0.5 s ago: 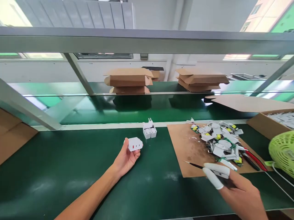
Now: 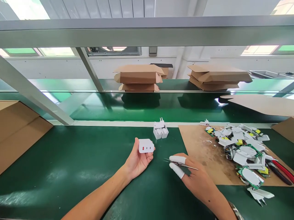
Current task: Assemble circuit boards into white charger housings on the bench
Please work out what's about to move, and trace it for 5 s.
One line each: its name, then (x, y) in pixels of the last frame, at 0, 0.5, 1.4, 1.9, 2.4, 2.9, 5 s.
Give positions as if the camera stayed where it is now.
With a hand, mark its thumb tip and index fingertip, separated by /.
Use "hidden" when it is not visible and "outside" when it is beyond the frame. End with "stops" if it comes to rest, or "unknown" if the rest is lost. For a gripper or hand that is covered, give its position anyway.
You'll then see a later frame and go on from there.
white charger housing with USB ports: (146, 146) (147, 148) (145, 145) (147, 148) (147, 149) (143, 147) (139, 143)
metal tweezers: (181, 164) (171, 168) (176, 166) (175, 163) (175, 168) (176, 169) outside
left hand: (137, 137)/(151, 142) (139, 137)/(153, 144) (138, 137)/(149, 141) (138, 141)/(152, 143) (137, 142)/(151, 142) (135, 140)/(151, 142) (131, 133)/(145, 136)
right hand: (175, 164)/(170, 162) (163, 163)/(157, 158) (166, 164)/(161, 159) (163, 161)/(160, 156) (164, 165)/(158, 160) (164, 167)/(161, 160) (291, 193)/(290, 184)

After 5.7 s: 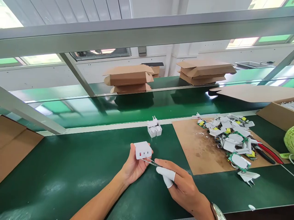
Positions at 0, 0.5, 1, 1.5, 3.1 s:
white charger housing with USB ports: (142, 150) (139, 149) (136, 147) (136, 144) (135, 139)
metal tweezers: (157, 165) outside (276, 160) (282, 172) (282, 172)
right hand: (168, 173)/(157, 168) outside/(284, 159) (289, 165)/(277, 158) (147, 166)/(150, 167) (161, 138)/(159, 132)

